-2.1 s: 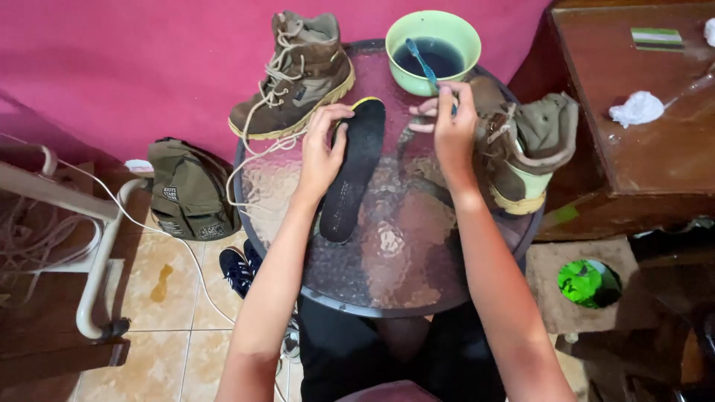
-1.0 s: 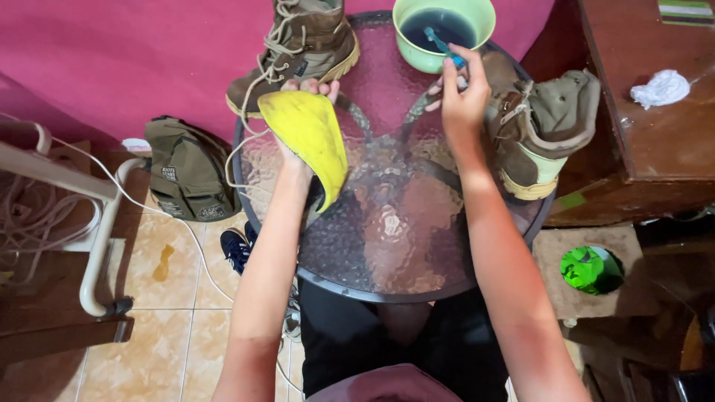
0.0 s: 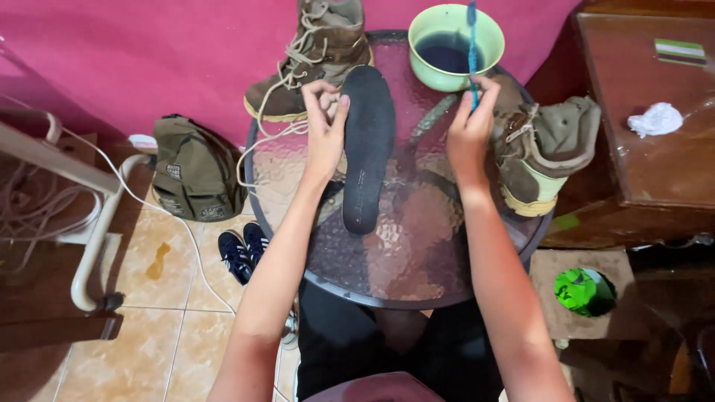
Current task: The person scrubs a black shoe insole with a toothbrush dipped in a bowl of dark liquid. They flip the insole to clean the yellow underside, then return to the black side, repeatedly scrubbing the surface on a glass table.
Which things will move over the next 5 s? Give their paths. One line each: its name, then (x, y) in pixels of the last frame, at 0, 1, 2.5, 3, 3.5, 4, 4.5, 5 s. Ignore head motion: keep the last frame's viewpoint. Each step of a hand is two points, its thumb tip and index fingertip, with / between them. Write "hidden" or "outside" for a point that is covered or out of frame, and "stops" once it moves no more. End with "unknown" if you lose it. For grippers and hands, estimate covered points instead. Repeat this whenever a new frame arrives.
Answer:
black and yellow shoe insole: (366, 147) (381, 166) (387, 153) stops
blue toothbrush: (473, 56) (452, 46) (381, 190) (397, 175) (395, 180) (366, 213) (415, 174) (368, 214)
left hand: (340, 98)/(330, 89) (381, 140)/(386, 124) (326, 174)/(336, 157) (311, 162)/(317, 152) (304, 154)/(315, 155) (319, 154)/(327, 156) stops
right hand: (473, 92)/(476, 76) (467, 57)/(465, 50) (409, 219)/(398, 205) (429, 208)/(423, 190) (425, 206)/(414, 186) (403, 244)/(387, 227) (440, 208)/(435, 188) (400, 245)/(387, 232)

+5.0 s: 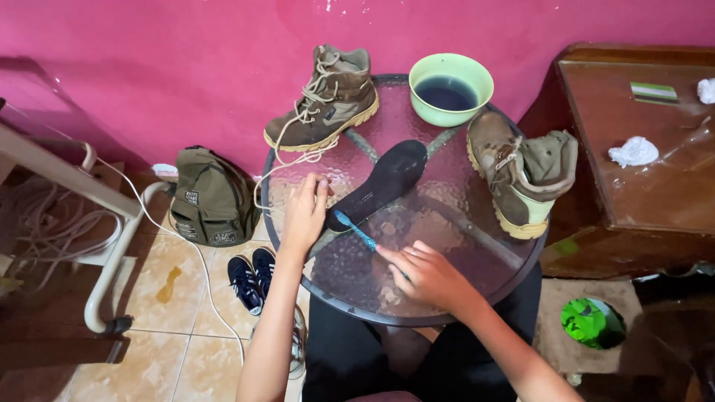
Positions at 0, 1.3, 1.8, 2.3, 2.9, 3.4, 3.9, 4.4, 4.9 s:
blue toothbrush: (364, 237) (413, 201) (404, 181) (430, 171) (432, 190) (405, 209) (436, 201) (373, 228) (372, 217)
left hand: (325, 182)/(330, 186) (346, 203)/(338, 199) (350, 205)/(341, 205) (347, 204)/(341, 203) (334, 198)/(337, 199) (340, 203)/(339, 201) (339, 203)/(338, 200) (324, 186)/(332, 185) (308, 192)/(341, 183)
right hand: (394, 266)/(382, 253) (448, 225)/(435, 209) (423, 207)/(416, 190) (445, 196)/(443, 179) (454, 219)/(445, 201) (428, 240)/(419, 225) (458, 233)/(447, 208) (400, 258)/(389, 241) (401, 250)/(387, 227)

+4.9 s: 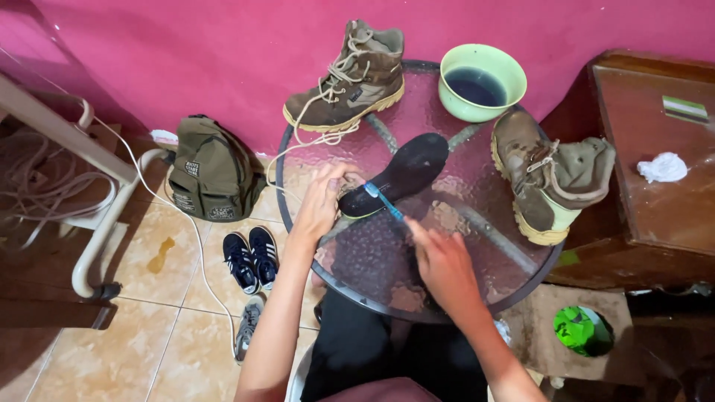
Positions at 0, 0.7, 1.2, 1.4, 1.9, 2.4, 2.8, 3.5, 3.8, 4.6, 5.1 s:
black and yellow shoe insole: (397, 176) (397, 177) (399, 178) (398, 179) (397, 177) (396, 179) (398, 180) (380, 174) (387, 178) (392, 188) (395, 184)
blue toothbrush: (391, 208) (376, 236) (396, 224) (402, 218) (375, 232) (397, 217) (416, 212) (454, 200) (453, 200) (441, 203) (407, 217)
left hand: (333, 176)/(366, 169) (344, 182)/(368, 185) (354, 180)/(366, 185) (346, 180)/(366, 185) (342, 178)/(361, 176) (348, 178)/(363, 179) (369, 226)/(358, 194) (360, 202)/(352, 192) (358, 199)/(344, 192) (363, 222)/(360, 216) (355, 218)/(351, 218)
right hand: (418, 244)/(407, 220) (410, 274)/(393, 246) (424, 264)/(412, 236) (431, 259)/(422, 233) (407, 266)/(390, 241) (421, 254)/(407, 231) (440, 244)/(431, 224) (475, 236)/(468, 216) (472, 234)/(465, 214) (463, 234)/(453, 213) (438, 251)/(424, 230)

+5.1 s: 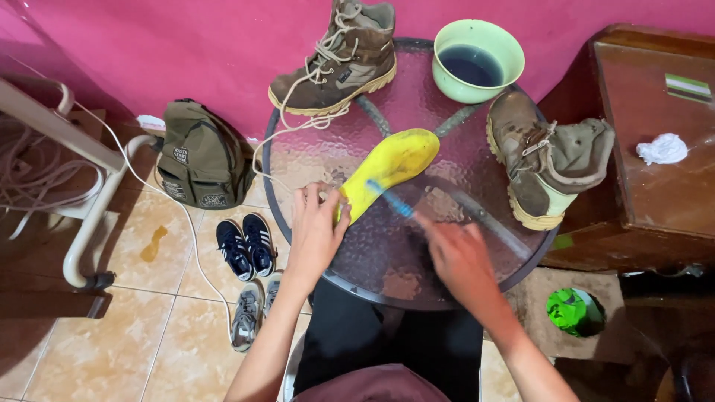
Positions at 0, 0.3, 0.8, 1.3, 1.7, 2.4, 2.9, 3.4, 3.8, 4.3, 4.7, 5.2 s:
blue toothbrush: (399, 204) (387, 218) (439, 172) (419, 172) (412, 170) (415, 167) (401, 194) (383, 219) (369, 232) (376, 239) (366, 233) (390, 198)
left hand: (345, 207)/(340, 206) (349, 207)/(340, 202) (344, 210)/(340, 209) (344, 212)/(346, 210) (347, 214)/(348, 210) (348, 228)/(347, 211) (354, 242)/(345, 223) (333, 225)/(325, 212) (332, 226)/(328, 212) (335, 228)/(334, 214) (332, 232)/(336, 215) (333, 230)/(337, 220)
right hand: (431, 238)/(416, 218) (421, 256)/(405, 231) (458, 204)/(450, 182) (435, 202)/(430, 186) (430, 201)/(421, 181) (437, 197)/(426, 177) (430, 230)/(414, 208) (418, 250)/(401, 227) (400, 272)/(385, 244) (414, 283)/(394, 254) (401, 271)/(382, 243) (415, 235)/(403, 210)

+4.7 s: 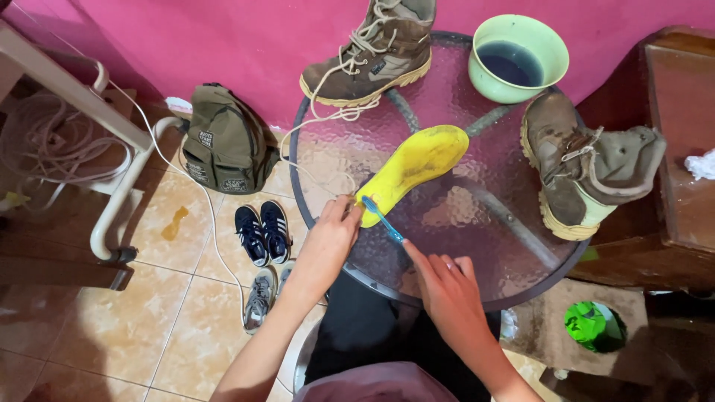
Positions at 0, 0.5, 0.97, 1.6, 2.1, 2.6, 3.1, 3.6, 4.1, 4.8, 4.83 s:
blue toothbrush: (391, 229) (418, 195) (400, 219) (431, 199) (470, 177) (446, 162) (461, 163) (401, 211) (384, 238) (386, 257) (388, 257)
left hand: (357, 225)/(361, 208) (357, 223)/(362, 213) (368, 223)/(366, 209) (382, 231)/(374, 203) (378, 229)/(377, 203) (377, 227)/(376, 203) (377, 225)/(371, 207) (390, 165)/(405, 163) (404, 178)/(411, 162) (404, 177)/(406, 169) (406, 182)/(407, 168)
right hand: (424, 271)/(407, 240) (441, 235)/(431, 209) (437, 253)/(423, 233) (454, 236)/(444, 215) (488, 214)/(483, 193) (462, 192)/(458, 176) (474, 194)/(470, 172) (421, 246)/(411, 224) (409, 278)/(399, 251) (420, 296)/(402, 270) (422, 292)/(405, 266)

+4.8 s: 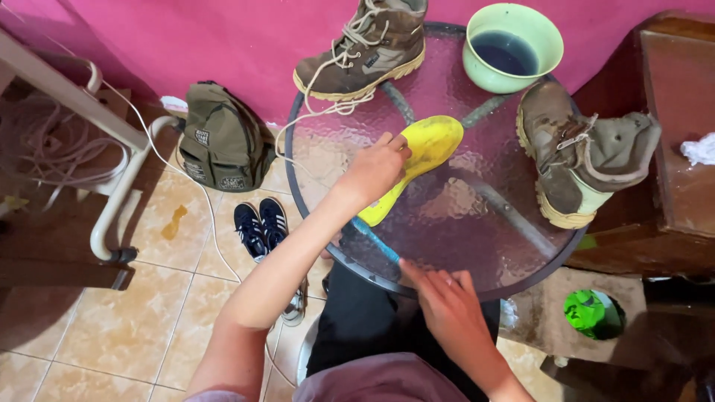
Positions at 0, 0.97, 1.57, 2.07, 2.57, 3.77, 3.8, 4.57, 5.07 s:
blue toothbrush: (385, 249) (399, 241) (401, 230) (435, 202) (416, 205) (414, 202) (422, 194) (397, 230) (388, 227)
left hand: (403, 174)/(403, 161) (366, 215)/(359, 199) (367, 220)/(357, 206) (369, 218)/(368, 200) (369, 223)/(377, 213) (368, 220)/(361, 209) (368, 220)/(361, 208) (371, 221)/(369, 184) (361, 218)/(371, 178)
right hand: (420, 283)/(403, 258) (428, 279)/(415, 255) (426, 270)/(418, 252) (460, 238)/(451, 216) (440, 242)/(428, 221) (442, 236)/(431, 212) (442, 236)/(431, 212) (420, 272)/(410, 243) (413, 269)/(401, 239)

